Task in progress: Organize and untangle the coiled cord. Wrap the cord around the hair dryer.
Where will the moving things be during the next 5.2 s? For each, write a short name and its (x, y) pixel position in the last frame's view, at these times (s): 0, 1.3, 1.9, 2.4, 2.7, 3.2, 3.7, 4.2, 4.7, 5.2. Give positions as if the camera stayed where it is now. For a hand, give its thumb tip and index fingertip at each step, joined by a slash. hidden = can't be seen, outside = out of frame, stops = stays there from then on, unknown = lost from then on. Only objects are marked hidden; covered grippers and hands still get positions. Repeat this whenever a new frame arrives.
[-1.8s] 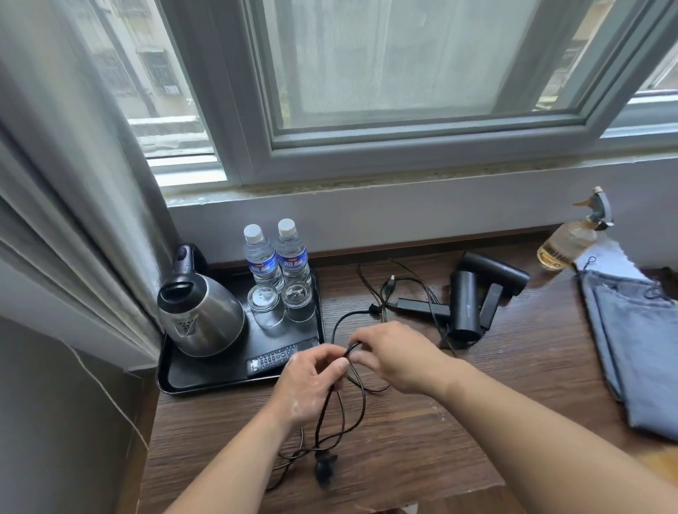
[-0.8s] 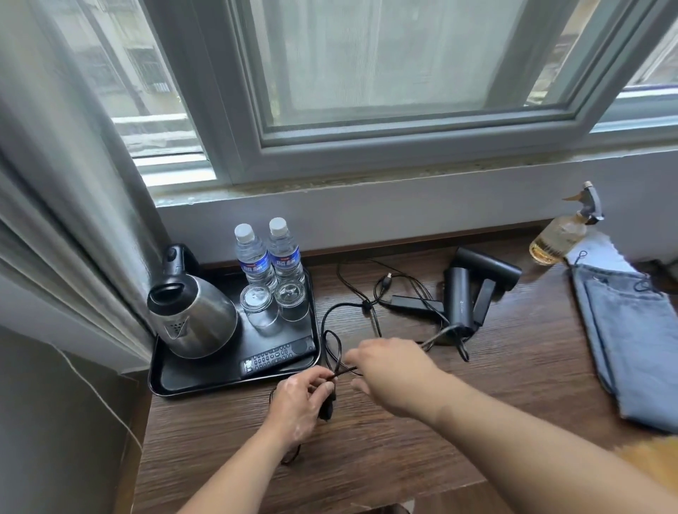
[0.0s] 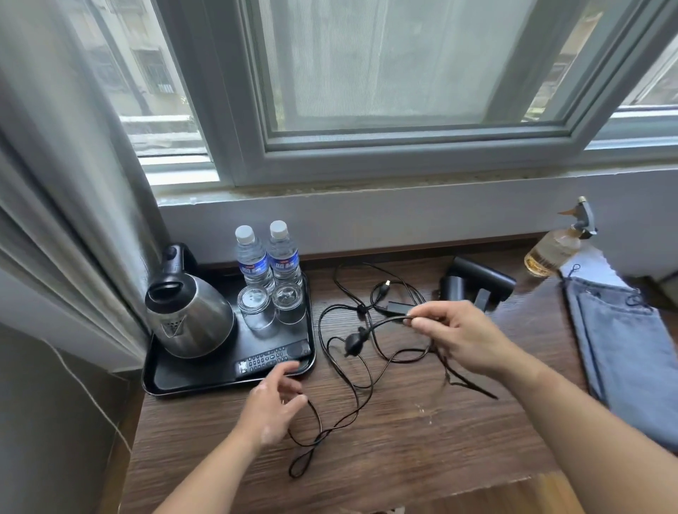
black hair dryer: (452, 290) (472, 285) (557, 275) (628, 318) (668, 321) (637, 288) (621, 302) (579, 300) (579, 303) (580, 285)
black power cord with plug: (418, 329) (475, 391) (504, 368) (497, 393) (495, 387) (478, 354) (452, 350) (446, 349) (453, 372) (448, 362)
left hand: (306, 401)/(305, 371) (367, 377)/(367, 359) (376, 376)/(378, 363) (401, 375)/(398, 365) (401, 380)/(403, 374) (462, 363)/(445, 341) (466, 337)/(464, 355) (439, 303)/(450, 314) (466, 357)/(454, 335) (447, 344)/(441, 328)
right hand: (414, 321)/(405, 324) (438, 314)/(466, 314) (525, 315)/(540, 303) (594, 357)/(608, 353) (634, 354)/(654, 347) (606, 334)/(618, 317) (596, 356)/(604, 338) (526, 349)/(539, 324) (505, 357)/(516, 326) (496, 340)/(509, 296)

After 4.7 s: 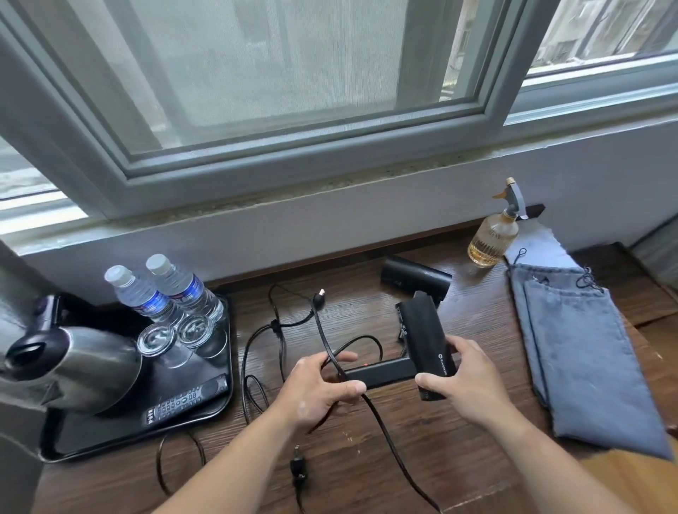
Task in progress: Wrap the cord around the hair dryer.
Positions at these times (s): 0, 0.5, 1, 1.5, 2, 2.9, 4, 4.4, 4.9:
black hair dryer: (424, 346) (405, 327) (330, 231) (325, 198) (311, 163) (319, 133) (327, 176) (338, 180) (341, 200)
black power cord with plug: (366, 401) (353, 393) (364, 359) (360, 277) (340, 264) (335, 237) (347, 272) (356, 275) (357, 292)
black power cord with cable tie: (252, 390) (252, 390) (252, 390) (252, 390) (252, 390) (252, 390) (334, 399) (341, 390) (320, 404)
left hand: (366, 389)/(358, 362) (346, 376)/(342, 356) (278, 288)/(275, 272) (277, 261)/(273, 248) (268, 232)/(263, 218) (277, 211)/(269, 197) (282, 234)/(278, 222) (292, 242)/(289, 228) (298, 258)/(296, 246)
right hand: (417, 379)/(434, 339) (399, 365)/(418, 309) (389, 404)/(392, 411) (395, 243)/(390, 248) (376, 276)/(369, 279) (310, 392)/(304, 373) (395, 437)/(401, 434) (442, 335)/(447, 317) (429, 343)/(448, 338)

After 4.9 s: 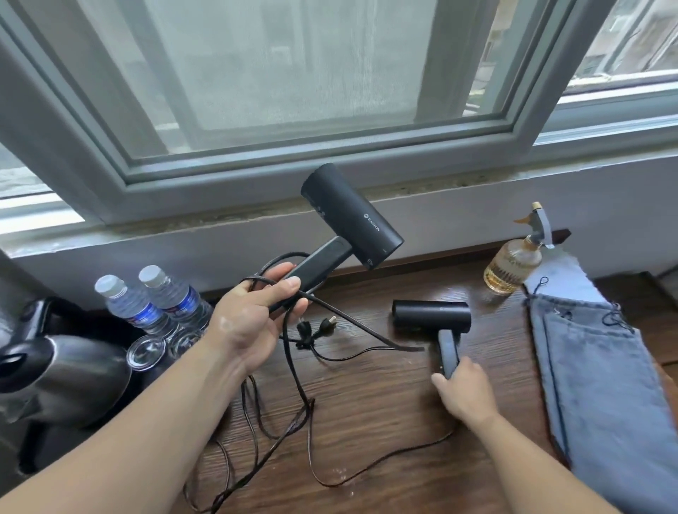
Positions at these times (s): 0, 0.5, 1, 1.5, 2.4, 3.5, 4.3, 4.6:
black hair dryer: (350, 221) (348, 231) (372, 232) (383, 273) (362, 257) (377, 248) (437, 303) (451, 296)
black hair dryer: (434, 319) (412, 407) (360, 380) (267, 452) (248, 489) (248, 489) hidden hidden
black power cord with plug: (360, 325) (369, 335) (382, 334) (377, 366) (368, 351) (380, 357) (414, 376) (428, 360)
black power cord with cable tie: (312, 445) (319, 454) (286, 454) (309, 453) (337, 430) stops
left hand: (297, 283)/(296, 268) (300, 285)/(297, 270) (325, 294)/(322, 280) (333, 325)/(330, 310) (314, 321)/(313, 305) (325, 306)/(324, 292) (390, 332)/(388, 319) (407, 318)/(400, 311)
right hand: (437, 376)/(458, 372) (453, 482)/(449, 456) (396, 460)/(395, 433) (345, 444)/(332, 423) (306, 448)/(322, 401) (415, 404)/(418, 381) (437, 317)/(439, 306) (448, 306)/(460, 298)

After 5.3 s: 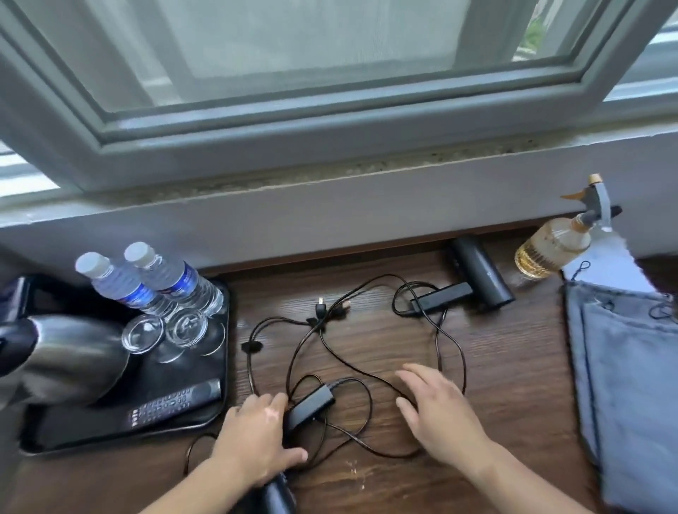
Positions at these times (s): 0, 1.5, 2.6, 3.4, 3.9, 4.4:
black hair dryer: (278, 482) (169, 461) stops
black power cord with plug: (387, 379) (387, 379) (378, 387) (464, 443) (423, 416) (441, 376)
left hand: (305, 467)/(282, 422) outside/(275, 493) outside/(284, 494) (289, 455)/(291, 438) (389, 446)/(384, 441) (394, 378)/(390, 375)
right hand: (399, 400)/(394, 374) outside (382, 398)/(380, 363) (451, 479)/(441, 474) (432, 411)/(427, 403) (480, 366)/(489, 357)

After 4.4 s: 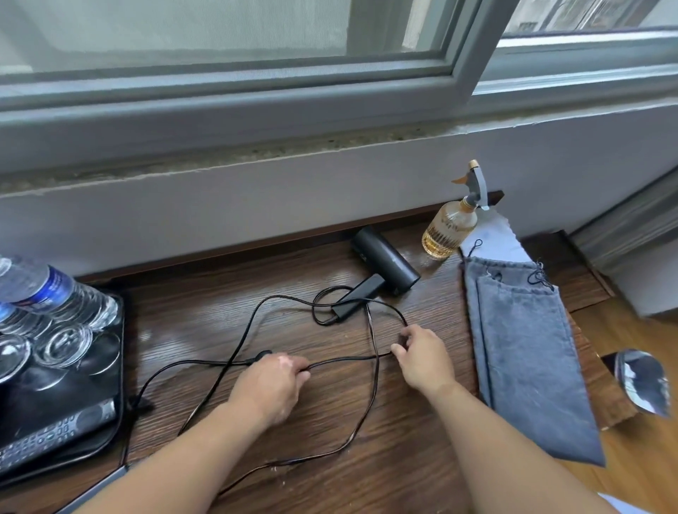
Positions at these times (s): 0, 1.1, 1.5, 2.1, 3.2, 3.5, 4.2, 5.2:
black hair dryer: (101, 489) (101, 489) (101, 489) outside (48, 508) (34, 504) outside outside
black power cord with plug: (355, 358) (416, 349) (464, 313) (285, 331) (194, 383) (204, 388) (198, 400) (207, 402)
black power cord with cable tie: (136, 413) (136, 413) (136, 413) (136, 413) (136, 413) (136, 413) outside outside
left hand: (309, 367)/(308, 364) (354, 453)/(341, 428) (341, 443)/(334, 431) (105, 496)/(113, 474) (91, 513)/(106, 460) (99, 506)/(105, 454) outside outside
right hand: (393, 343)/(402, 334) (412, 353)/(417, 348) (461, 334)/(458, 328) (267, 368)/(259, 352) (179, 428)/(168, 430) (195, 422)/(188, 419) (188, 432)/(177, 429) outside/(212, 490)

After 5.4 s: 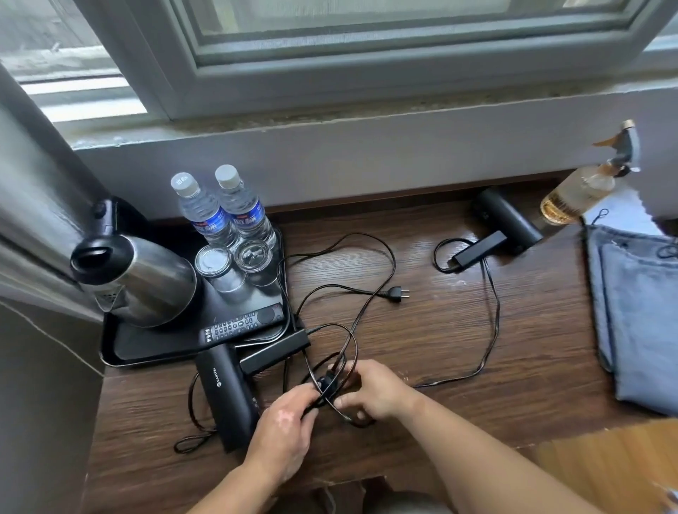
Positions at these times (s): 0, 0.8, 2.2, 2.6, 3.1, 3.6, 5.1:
black power cord with plug: (355, 334) (444, 355) (467, 330) (466, 315) (466, 315) (532, 322) (382, 314)
black power cord with cable tie: (318, 397) (323, 395) (314, 395) (317, 389) (311, 376) (311, 376) (330, 349)
left hand: (315, 414)/(325, 394) (310, 416)/(315, 406) (309, 407)/(306, 401) (309, 402)/(305, 393) (299, 419)/(294, 409) (287, 442)/(290, 413) (329, 353)/(331, 344)
right hand: (337, 403)/(330, 380) (492, 337)/(493, 337) (534, 320)/(521, 318) (364, 430)/(381, 406) (446, 381)/(448, 378) (580, 338)/(564, 325) (371, 327)/(371, 332)

